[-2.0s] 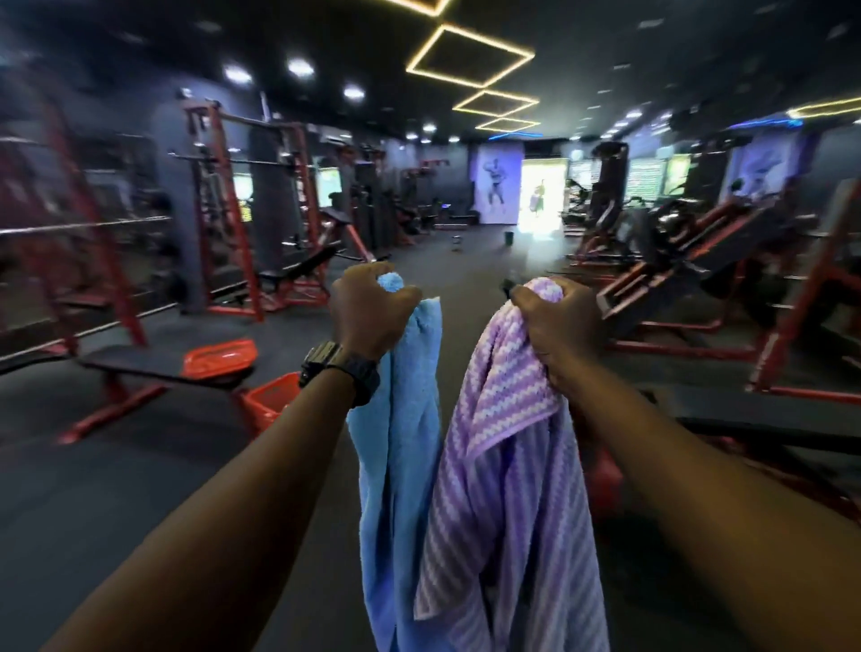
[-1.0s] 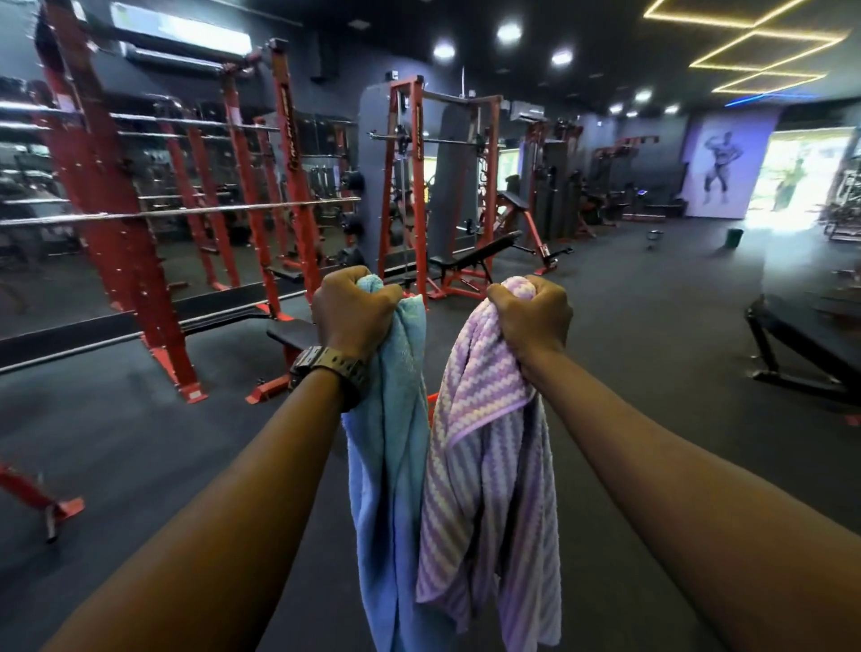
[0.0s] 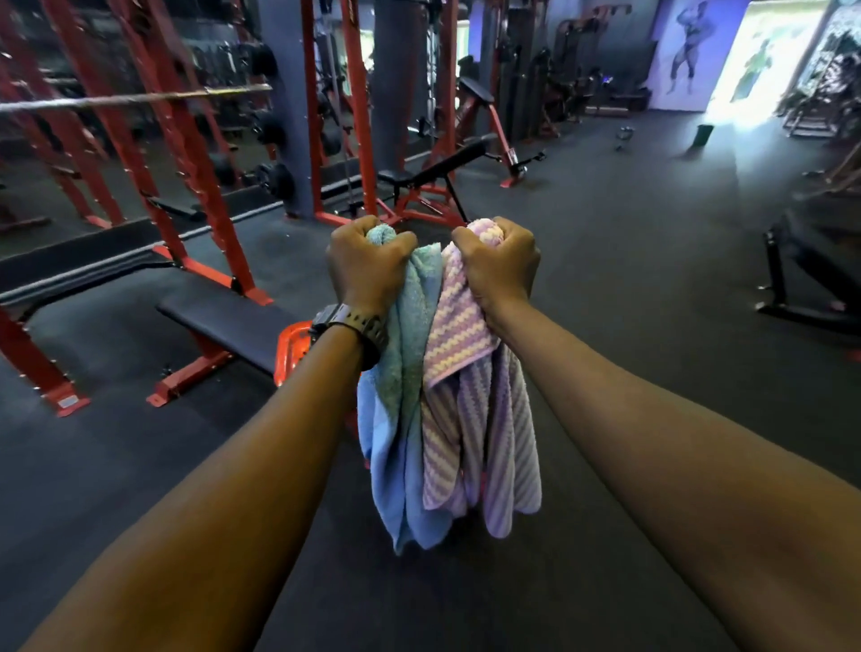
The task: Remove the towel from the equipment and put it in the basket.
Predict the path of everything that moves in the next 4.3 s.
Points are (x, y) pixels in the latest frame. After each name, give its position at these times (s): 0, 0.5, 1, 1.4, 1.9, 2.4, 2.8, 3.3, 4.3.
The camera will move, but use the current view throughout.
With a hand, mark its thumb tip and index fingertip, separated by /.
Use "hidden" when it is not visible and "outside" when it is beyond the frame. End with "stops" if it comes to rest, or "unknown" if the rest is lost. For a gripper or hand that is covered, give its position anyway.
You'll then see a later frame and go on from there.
light blue towel: (401, 397) (419, 309) (424, 367) (425, 443) (414, 461) (418, 429) (418, 429) hidden hidden
purple zigzag-patterned towel: (476, 383) (452, 301) (440, 373) (440, 457) (436, 472) (435, 435) (435, 435) hidden hidden
left hand: (408, 234)/(395, 248) (430, 254)/(418, 262) (427, 351)/(418, 355) (439, 426)/(437, 428) (438, 443)/(429, 440) (438, 387)/(436, 396) (438, 226)/(445, 243) (258, 67)/(276, 99) unknown
right hand: (458, 230)/(481, 254) (455, 253)/(462, 268) (446, 358)/(445, 363) (446, 431)/(451, 437) (438, 451)/(447, 445) (454, 396)/(448, 410) (464, 254)/(457, 263) (322, 119)/(320, 133) outside

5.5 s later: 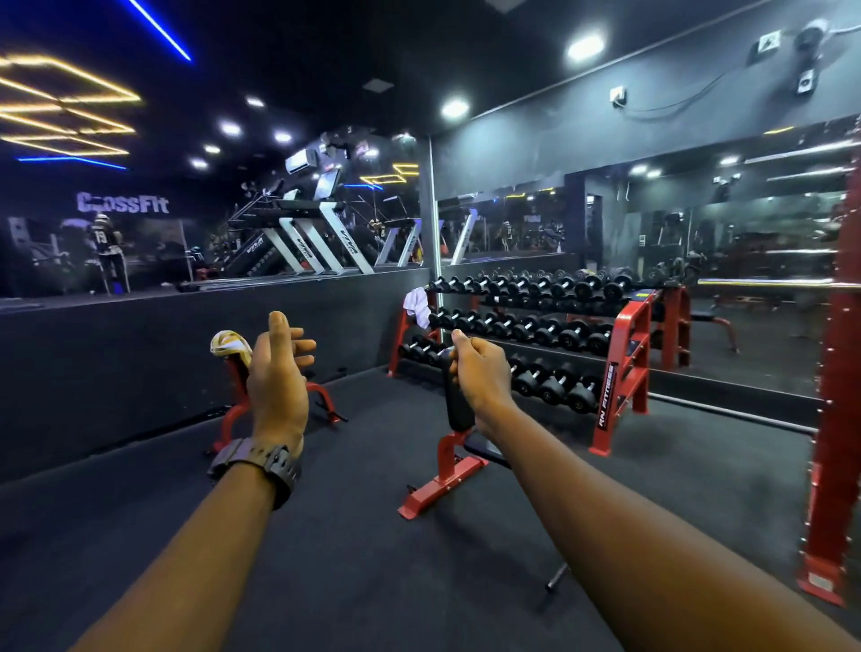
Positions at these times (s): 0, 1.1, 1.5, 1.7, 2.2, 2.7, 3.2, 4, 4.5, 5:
left hand: (270, 314)/(304, 333) (321, 271)/(333, 280) (324, 265)/(334, 272) (335, 266)/(343, 272) (353, 262)/(360, 268) (361, 259)/(367, 265) (377, 259)/(381, 263) (388, 261)/(392, 265) (394, 265)/(397, 269) (399, 269)/(402, 272)
right hand: (457, 331)/(444, 362) (382, 286)/(379, 298) (376, 277)/(373, 287) (380, 277)/(377, 286) (382, 270)/(380, 277) (381, 264)/(379, 270) (397, 264)/(396, 270) (407, 267)/(405, 271) (411, 271)/(410, 275) (412, 276)/(410, 279)

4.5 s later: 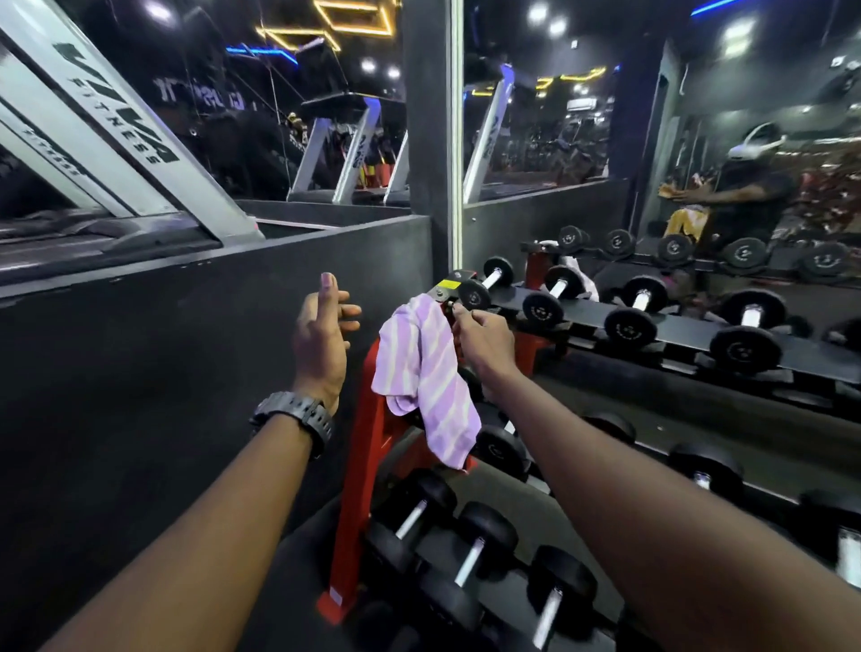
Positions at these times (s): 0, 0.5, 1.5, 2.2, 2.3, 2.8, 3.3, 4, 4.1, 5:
lilac towel with wide white stripes: (424, 376) (424, 376) (417, 360) (379, 287) (350, 278) (175, 305) outside hidden hidden hidden
left hand: (324, 274)/(353, 297) (354, 255)/(369, 271) (385, 284)/(394, 298) (325, 210)/(336, 223) (291, 200)/(302, 214) (5, 199)/(27, 228) unknown
right hand: (457, 306)/(451, 338) (421, 286)/(414, 303) (393, 317)/(416, 311) (365, 238)/(364, 231) (337, 228)/(336, 222) (113, 235)/(110, 225) outside unknown

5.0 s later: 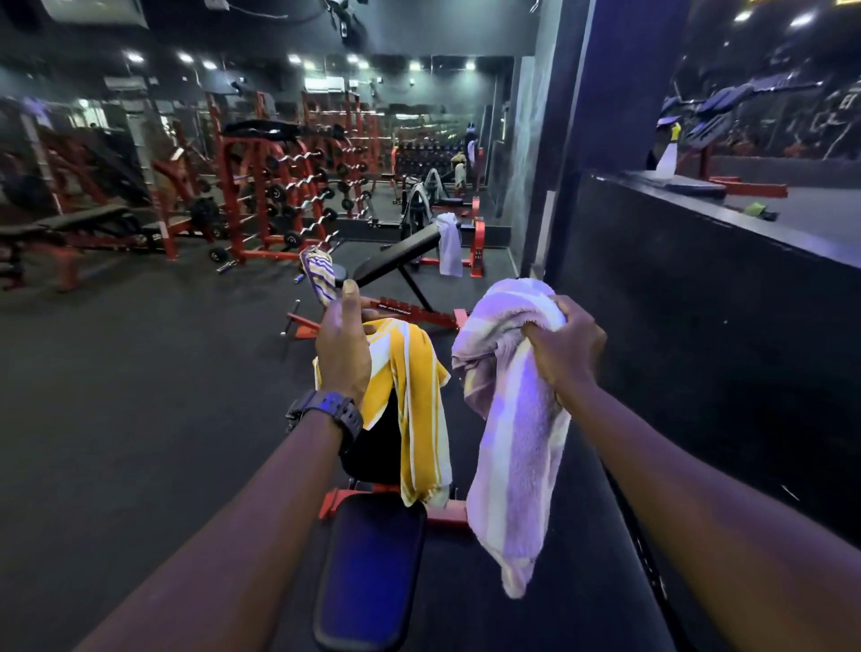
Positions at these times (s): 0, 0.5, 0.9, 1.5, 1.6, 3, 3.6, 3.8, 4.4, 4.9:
lilac towel with wide white stripes: (511, 423) (517, 342) (486, 324) (448, 304) (447, 304) (408, 201) (306, 190) (274, 192) (155, 185) (37, 178)
yellow and white striped towel: (401, 390) (401, 390) (401, 390) (383, 386) (382, 384) (390, 220) (275, 208) (236, 206) (104, 198) outside
left hand: (354, 279)/(378, 308) (430, 270)/(432, 293) (412, 275)/(412, 295) (426, 333)/(394, 332) (420, 336)/(395, 332) (382, 144)/(379, 155) (258, 135)/(255, 144) (217, 134)/(215, 144) (71, 127)/(68, 137) outside
right hand: (526, 323)/(533, 303) (511, 281)/(510, 271) (470, 279)/(465, 268) (424, 273)/(415, 267) (423, 273)/(412, 267) (392, 146)/(388, 137) (286, 136)/(282, 128) (251, 138)/(247, 130) (125, 137)/(116, 130) (11, 135)/(6, 125)

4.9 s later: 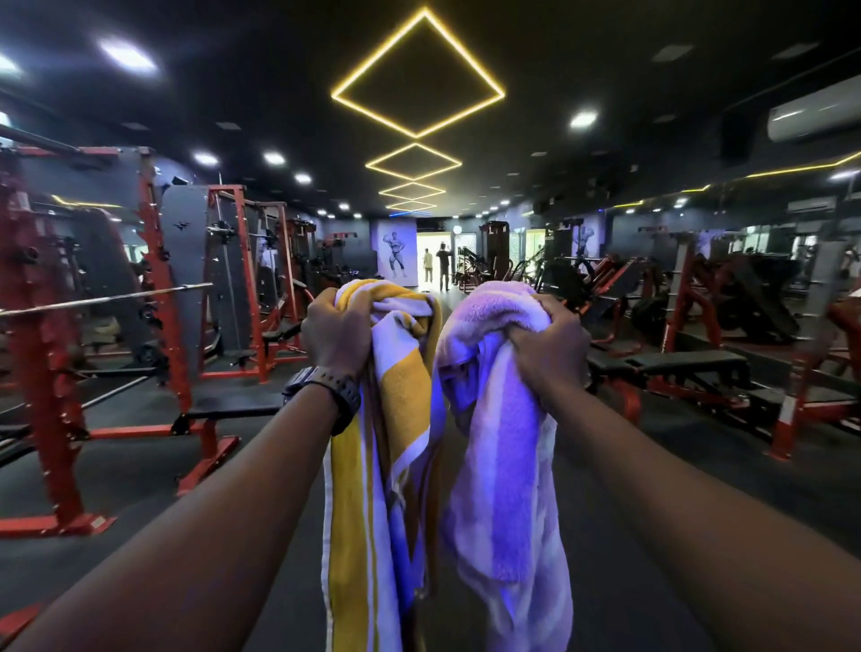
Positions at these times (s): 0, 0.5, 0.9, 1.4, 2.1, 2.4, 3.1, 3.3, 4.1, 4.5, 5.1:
lilac towel with wide white stripes: (504, 457) (440, 328) (418, 304) (424, 293) (422, 290) (420, 291) (411, 345) (416, 376) (418, 415) (417, 362) hidden
yellow and white striped towel: (381, 450) (392, 339) (389, 309) (406, 298) (411, 292) (412, 293) (404, 347) (407, 377) (405, 409) (408, 361) hidden
left hand: (363, 289)/(361, 309) (376, 269)/(375, 282) (386, 269)/(383, 278) (398, 267)/(396, 274) (408, 271)/(407, 276) (405, 280)/(405, 283) (401, 350)/(400, 351) (407, 378)/(404, 378) (414, 408)/(410, 413) (421, 334)/(422, 339) (452, 269)/(453, 275)
right hand: (512, 326)/(518, 300) (452, 288)/(457, 275) (434, 283)/(440, 273) (430, 277)/(435, 270) (427, 280)/(432, 275) (420, 287)/(425, 285) (414, 354)/(417, 355) (417, 383)/(419, 383) (417, 417)/(422, 416) (428, 344)/(427, 346) (463, 276)/(459, 281)

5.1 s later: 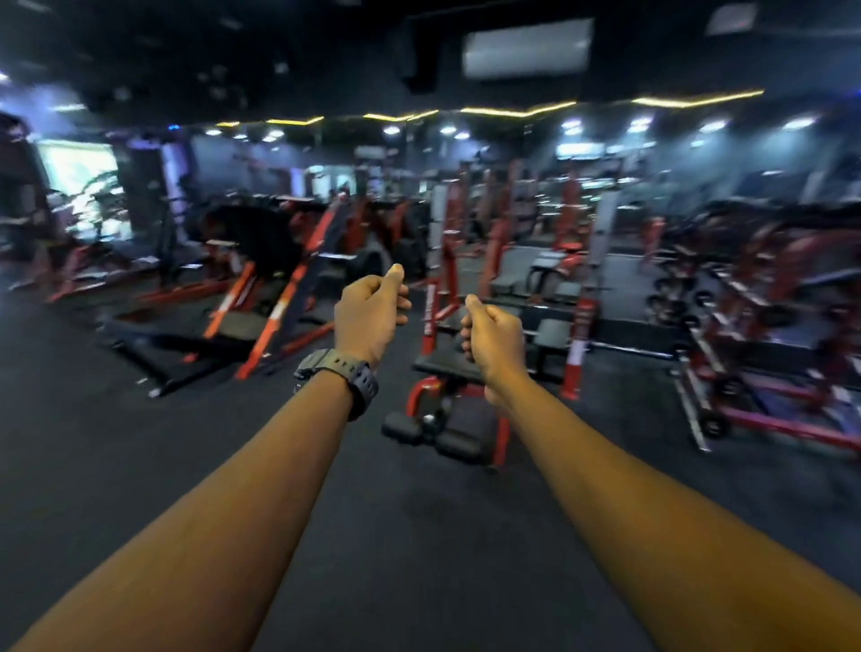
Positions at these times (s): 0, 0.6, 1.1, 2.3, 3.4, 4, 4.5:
left hand: (408, 266)/(420, 298) outside unknown
right hand: (481, 300)/(473, 330) outside unknown

